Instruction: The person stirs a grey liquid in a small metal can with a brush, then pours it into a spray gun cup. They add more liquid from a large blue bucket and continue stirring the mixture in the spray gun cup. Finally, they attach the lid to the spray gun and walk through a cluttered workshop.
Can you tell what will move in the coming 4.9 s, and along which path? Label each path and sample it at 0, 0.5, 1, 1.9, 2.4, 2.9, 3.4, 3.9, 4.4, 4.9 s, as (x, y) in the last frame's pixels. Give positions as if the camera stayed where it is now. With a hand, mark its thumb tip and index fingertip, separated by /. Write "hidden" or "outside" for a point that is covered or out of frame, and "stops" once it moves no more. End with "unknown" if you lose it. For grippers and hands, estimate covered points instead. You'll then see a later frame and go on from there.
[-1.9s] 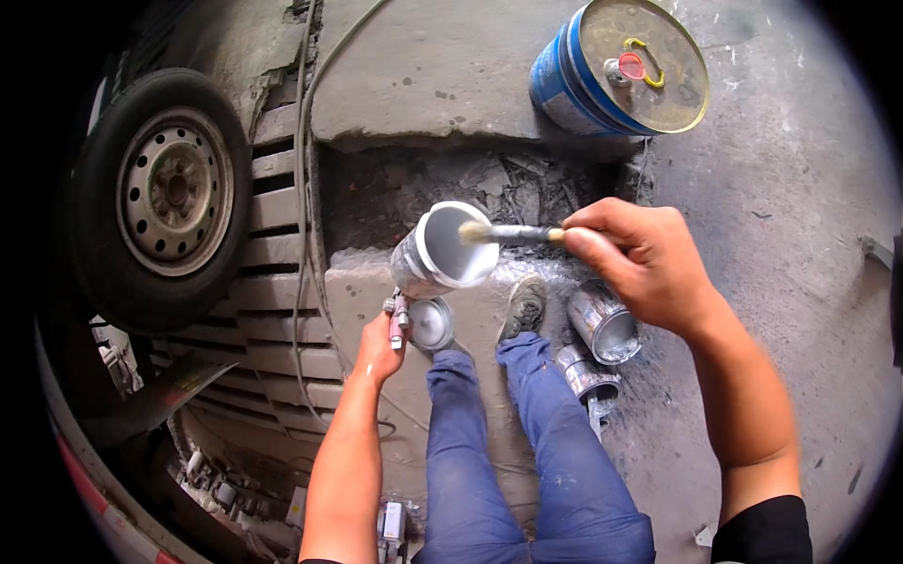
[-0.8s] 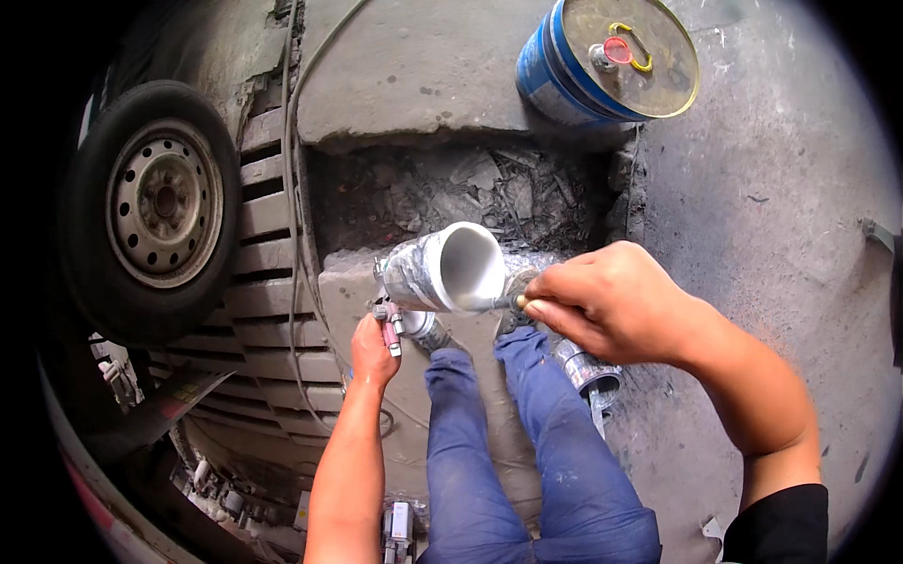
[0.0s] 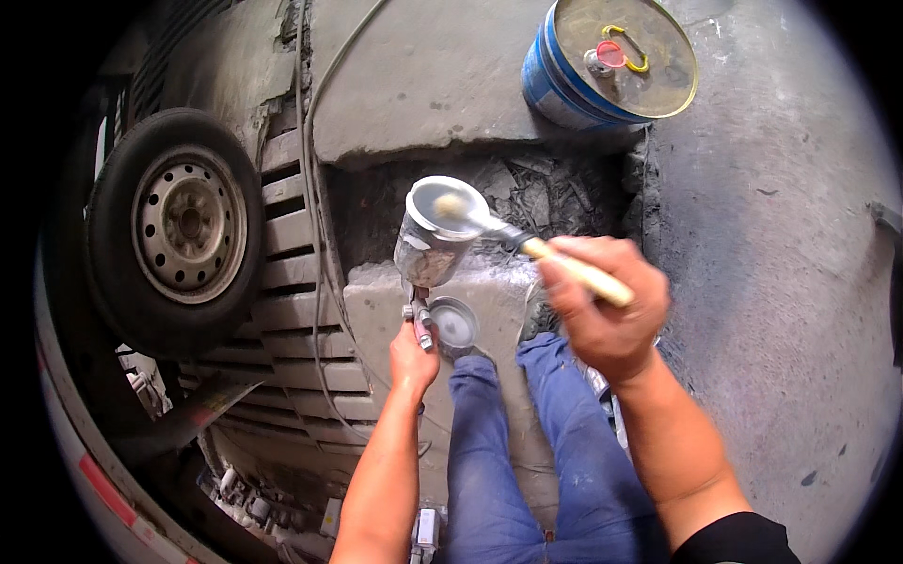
spray gun with white cup: (430, 258) (436, 257) (439, 266) (468, 274) (488, 287) (468, 302) (431, 283) (430, 291) (393, 302) (437, 248)
small wooden-handled brush: (529, 245) (495, 244) (552, 214) (543, 253) (533, 193) (559, 179) (560, 216) (597, 223) (527, 351) (586, 350)
round grey cup lid: (450, 326) (471, 336) (477, 365) (449, 337) (451, 343) (449, 343) (456, 335) (467, 358) (479, 353) (551, 339)
left hand: (430, 328)/(423, 324) (445, 333)/(439, 338) (449, 353)/(439, 364) (429, 333)/(427, 322) (435, 338)/(436, 324) (425, 337)/(430, 326) (434, 338)/(426, 338) (440, 362)/(430, 364) (438, 360)/(435, 364) (456, 316)/(441, 306)
right hand: (542, 268)/(558, 247) (524, 256)/(528, 246) (582, 202)/(579, 205) (512, 257)/(533, 245) (503, 177)/(543, 176) (562, 125)/(584, 149) (582, 175)/(584, 190) (629, 231)/(608, 224) (514, 368)/(521, 355) (569, 357)/(580, 351)

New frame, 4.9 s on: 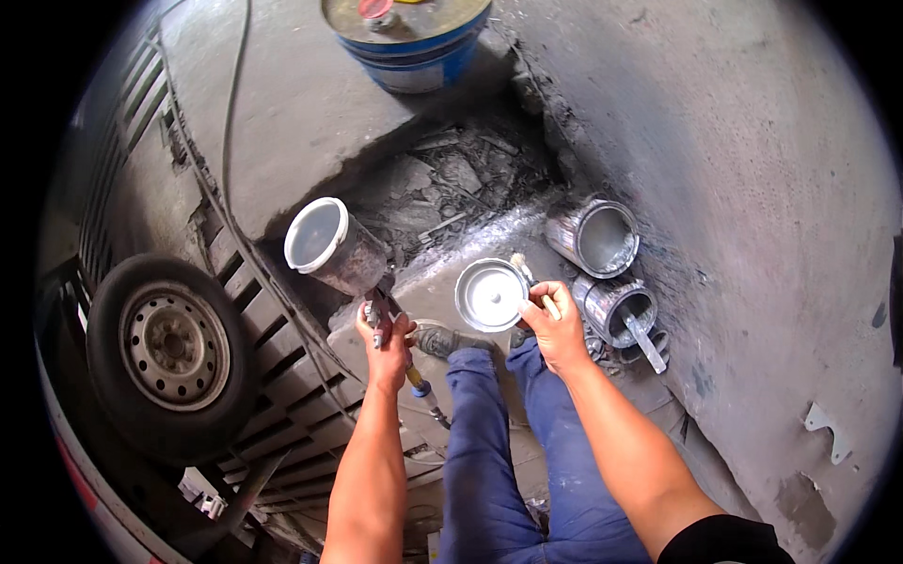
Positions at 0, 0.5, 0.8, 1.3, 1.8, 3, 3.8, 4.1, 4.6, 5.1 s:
spray gun with white cup: (353, 265) (364, 273) (401, 338) (403, 340) (407, 341) (412, 339) (402, 317) (362, 263) (339, 252) (344, 251)
small wooden-handled brush: (538, 288) (567, 286) (562, 253) (564, 241) (553, 242) hidden (555, 263) (537, 279) (579, 262) (519, 331)
round grey cup lid: (492, 295) (524, 290) (512, 263) (507, 254) (497, 254) hidden (500, 273) (481, 290) (456, 284) (458, 290)
left hand: (401, 318)/(386, 314) (418, 327)/(407, 331) (440, 363)/(436, 367) (428, 399)/(417, 378) (427, 406)/(423, 401) (429, 412)/(426, 409) (455, 354)/(451, 354) (443, 321)/(439, 324) (422, 315)/(419, 322) (425, 315)/(418, 318)
right hand: (521, 305)/(532, 292) (551, 301)/(559, 291) (547, 276)/(554, 264) (546, 266)/(552, 253) (533, 268)/(544, 254) unknown

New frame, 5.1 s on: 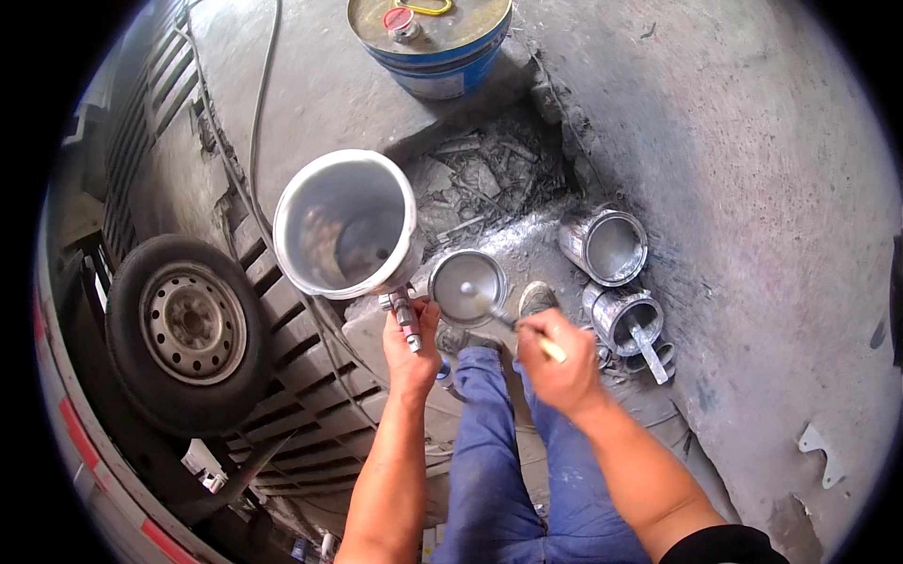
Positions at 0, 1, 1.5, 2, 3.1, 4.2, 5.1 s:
spray gun with white cup: (364, 243) (375, 246) (364, 254) (371, 252) (380, 224) (370, 238) (382, 245)
small wooden-handled brush: (516, 326) (485, 335) (528, 299) (521, 308) (518, 336) (496, 279) (508, 316)
round grey cup lid: (467, 286) (474, 287) (469, 296) (474, 298) (483, 302) (466, 282) (459, 284)
right hand: (520, 322)/(526, 321) (493, 320)/(501, 320) (519, 309)/(529, 311) (516, 304)/(527, 305) (514, 343)/(514, 331) (497, 280)/(498, 282) (517, 311)/(521, 310)

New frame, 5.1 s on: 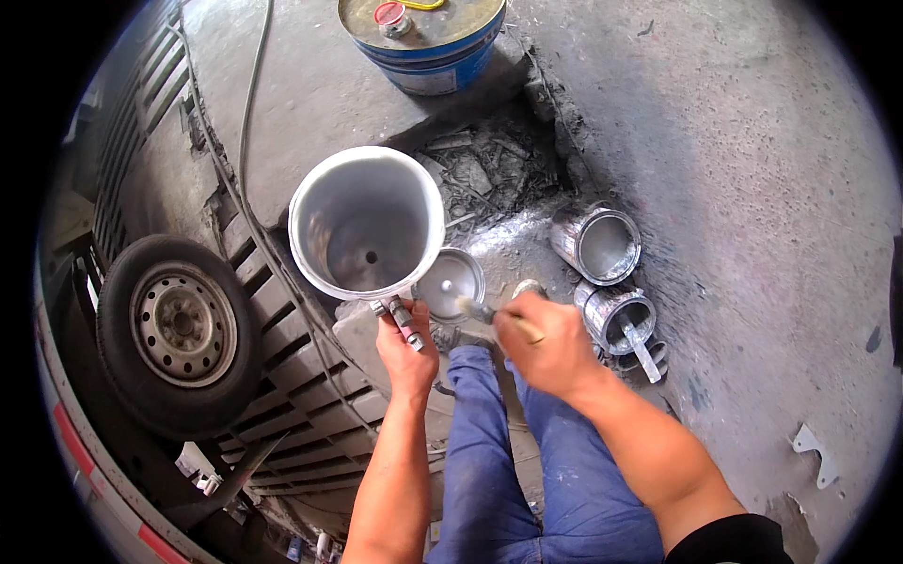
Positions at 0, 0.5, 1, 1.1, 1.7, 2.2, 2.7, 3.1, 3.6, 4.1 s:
spray gun with white cup: (371, 245) (325, 262) (392, 283) (402, 291) (352, 293) (323, 302) (337, 269) (341, 307) (397, 315) (402, 306)
small wooden-handled brush: (499, 319) (583, 227) (572, 313) (592, 321) (674, 335) (657, 335) (643, 222) (551, 1) outside outside
round grey cup lid: (449, 285) (443, 290) (505, 323) (530, 324) (644, 336) (636, 341) (601, 241) (492, 9) (437, 13) (442, 12)
left hand: (420, 305)/(413, 308) (405, 309)/(404, 317) (459, 337)/(455, 338) (466, 341)/(463, 341) (413, 342)/(413, 344) (381, 340)/(371, 338) (378, 320)/(366, 322) (382, 333)/(369, 336) (417, 343)/(409, 327) (416, 341)/(411, 324)
right hand: (509, 314)/(512, 312) (574, 234)/(566, 226) (543, 338)/(550, 319) (564, 343)/(571, 325) (640, 350)/(652, 338) (636, 357)/(643, 345) (616, 259)/(630, 243) (536, 34)/(550, 24) (486, 10)/outside outside

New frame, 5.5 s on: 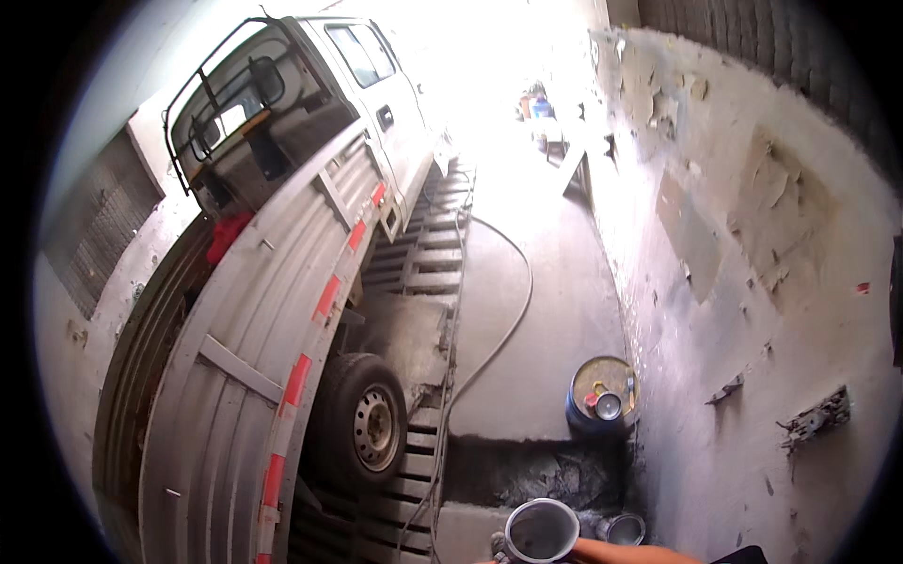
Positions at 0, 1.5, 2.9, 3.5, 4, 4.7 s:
spray gun with white cup: (536, 536) (491, 523) (501, 528) (514, 512) (537, 501) (531, 485)
small metal spray nozzle cap: hidden hidden hidden (603, 473) (560, 514) (542, 491)
left hand: outside outside outside (485, 557)/(473, 561) (508, 539)/(495, 544) (521, 513)/(510, 523)
right hand: (513, 524)/(512, 534) (482, 543)/(474, 543) (514, 543)/(495, 533) (601, 492)/(602, 460) (576, 517)/(567, 496) (644, 480)/(643, 477)

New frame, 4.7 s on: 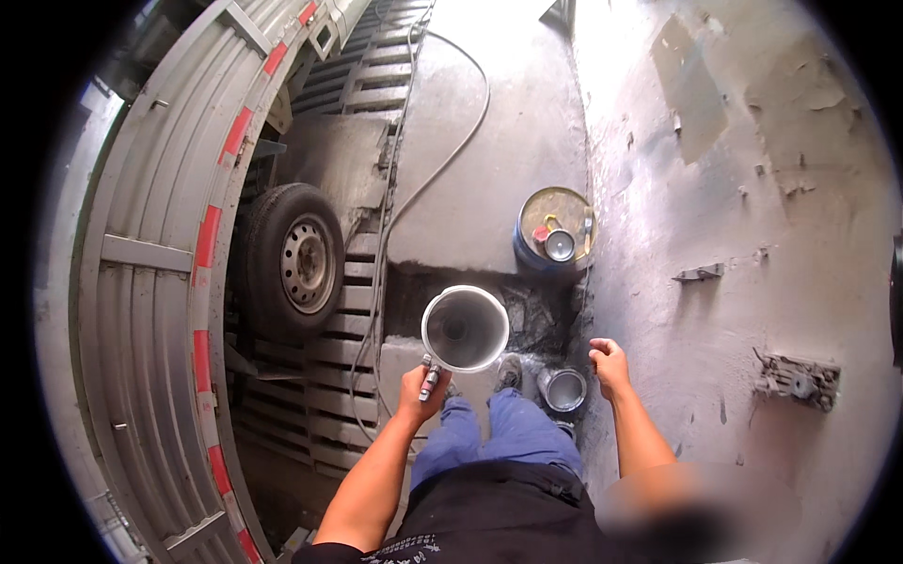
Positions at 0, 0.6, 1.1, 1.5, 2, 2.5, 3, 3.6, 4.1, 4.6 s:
spray gun with white cup: (460, 337) (473, 343) (447, 371) (459, 372) (466, 359) (441, 383) (412, 461) (444, 454) (438, 449) (453, 413)
round grey cup lid: (560, 245) (560, 245) (560, 245) (559, 241) (531, 273) (397, 423) (372, 535) (443, 517) (436, 522) (495, 424)
small metal spray nozzle cap: (469, 352) (469, 330) (453, 353) (458, 351) (456, 347) hidden hidden hidden hidden hidden
left hand: (448, 372)/(436, 382) (462, 369)/(462, 361) (461, 371)/(459, 362) (463, 372)/(462, 362) (452, 385)/(447, 381) (427, 422)/(423, 422) (418, 463)/(417, 460) (430, 463)/(427, 458) (426, 457)/(425, 453) (423, 457)/(423, 452)
right hand: (590, 347)/(590, 342) (570, 337)/(572, 339) (571, 265)/(581, 253) (556, 259)/(564, 226) (547, 270)/(560, 260) (432, 437)/(440, 396) (438, 520)/(376, 489) (454, 503)/(470, 438) (458, 508)/(456, 439) (487, 465)/(484, 415)

